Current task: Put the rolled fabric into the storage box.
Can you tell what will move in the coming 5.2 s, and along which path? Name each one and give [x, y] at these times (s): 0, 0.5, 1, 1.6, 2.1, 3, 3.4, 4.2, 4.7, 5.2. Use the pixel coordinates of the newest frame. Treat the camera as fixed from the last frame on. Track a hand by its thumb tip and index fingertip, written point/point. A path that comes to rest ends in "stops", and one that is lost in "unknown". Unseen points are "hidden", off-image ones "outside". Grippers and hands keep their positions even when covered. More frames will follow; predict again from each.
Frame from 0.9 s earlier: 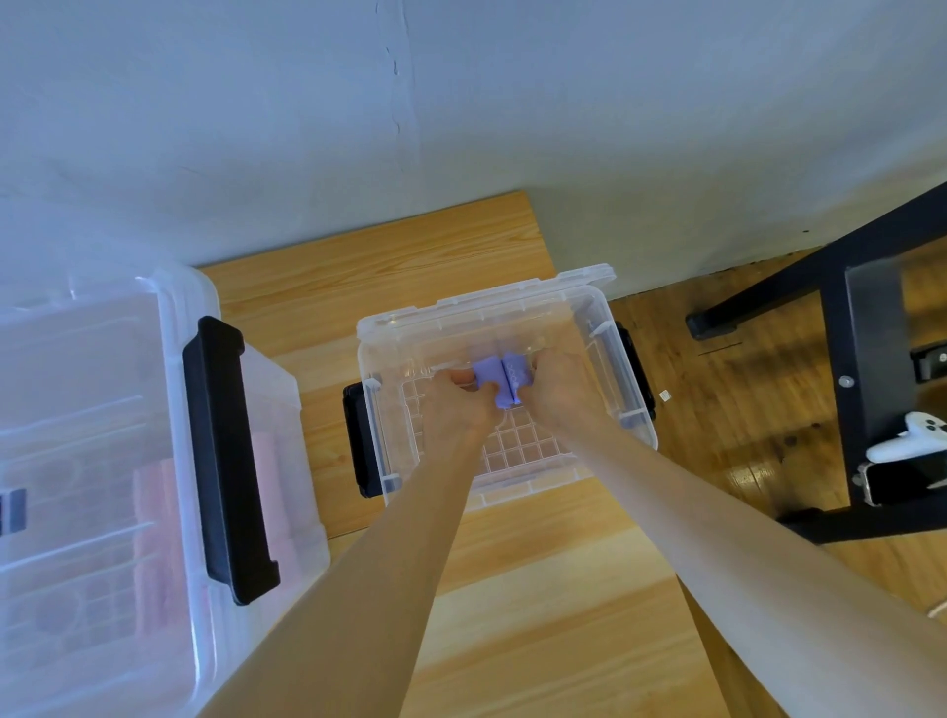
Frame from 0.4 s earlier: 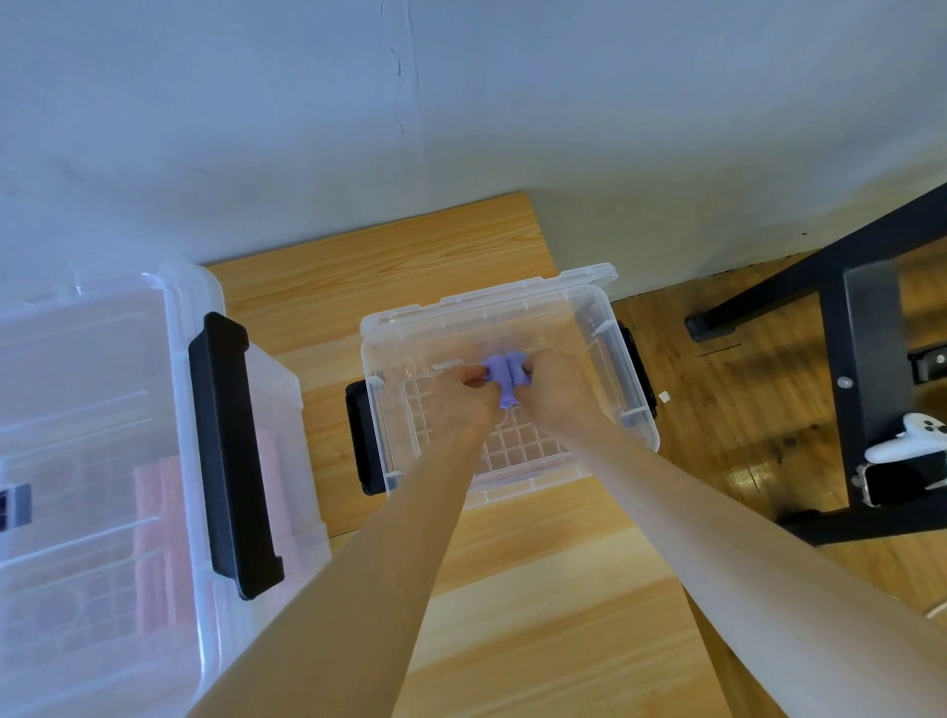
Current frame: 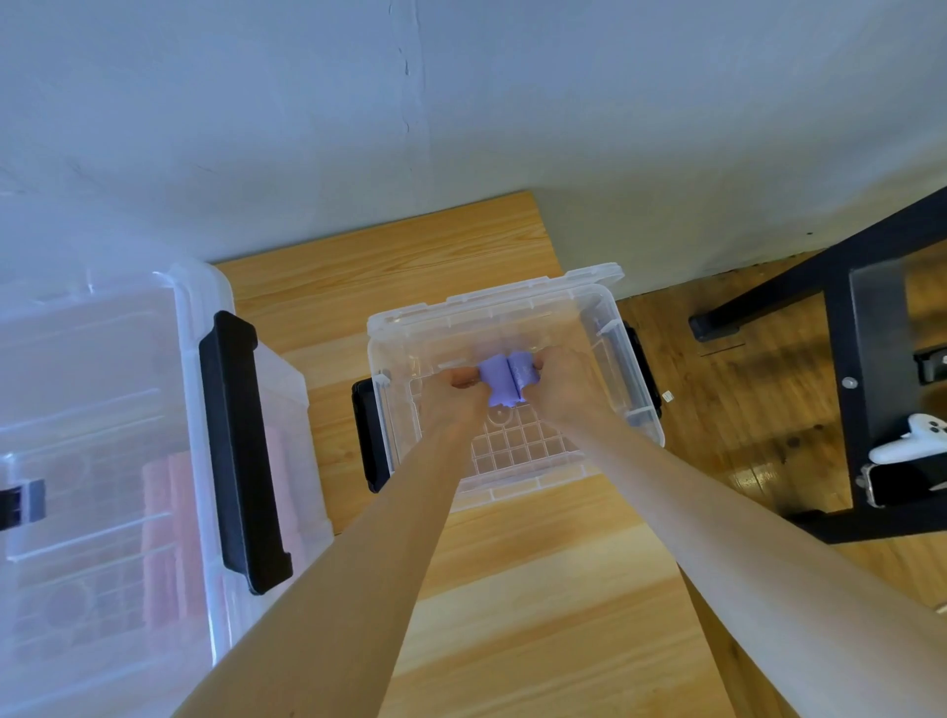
purple fabric roll: [499, 380] [495, 382] [491, 406] stops
small clear lid with label: [496, 298] [496, 298] [496, 298] [492, 307] [489, 294] [511, 411] [515, 410] [491, 410] stops
small clear storage box with black latches: [512, 400] [512, 400] [512, 400] [512, 400] [512, 400] [512, 400] [512, 400] [485, 415] [494, 419] [497, 418]
left hand: [482, 395]/[480, 374] [477, 384]/[465, 365] [424, 256]/[440, 234] [397, 316]/[396, 322] [360, 321]/[352, 262] [401, 477]/[371, 406] [401, 471]/[371, 413] [378, 475]/[342, 420] [377, 461]/[351, 428] [380, 446]/[324, 430]
right hand: [535, 383]/[533, 383] [545, 382]/[548, 388] [584, 241]/[570, 245] [594, 269]/[606, 277] [621, 277]/[609, 240] [652, 436]/[646, 378] [650, 432]/[656, 389] [624, 429]/[634, 405] [624, 430]/[642, 405] [619, 402]/[646, 371]

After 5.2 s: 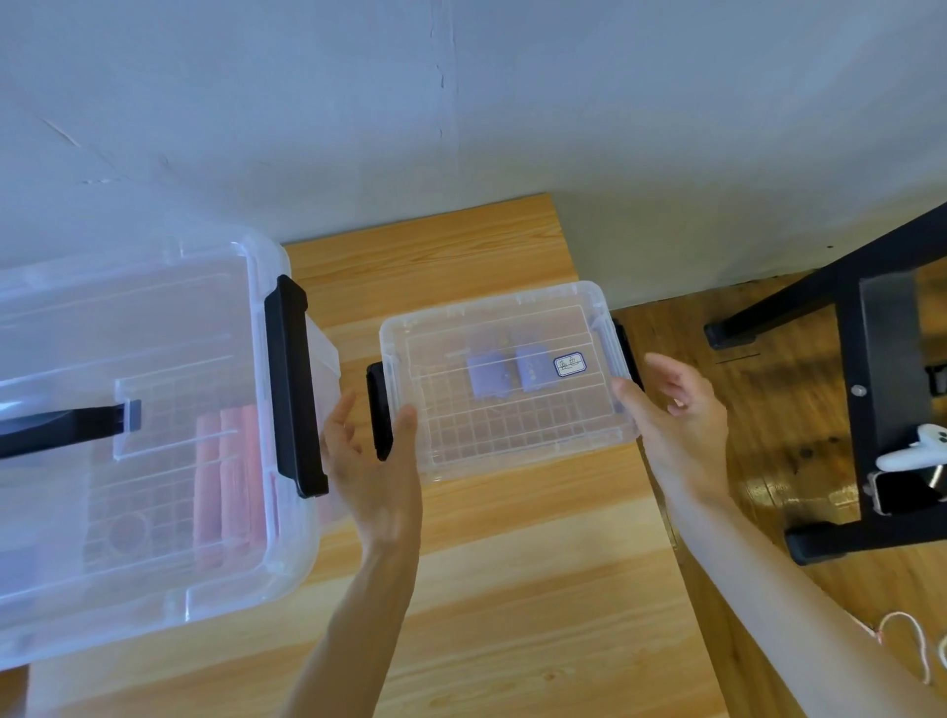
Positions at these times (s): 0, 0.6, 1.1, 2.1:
small clear lid with label: [506, 378] [506, 378] [506, 378] [491, 366]
left hand: [404, 402]/[357, 386] [406, 376]/[380, 365] [397, 377]/[375, 344] [389, 373]/[364, 334]
right hand: [615, 374]/[642, 350] [599, 347]/[612, 345] [596, 345]/[593, 355] [603, 331]/[599, 309]

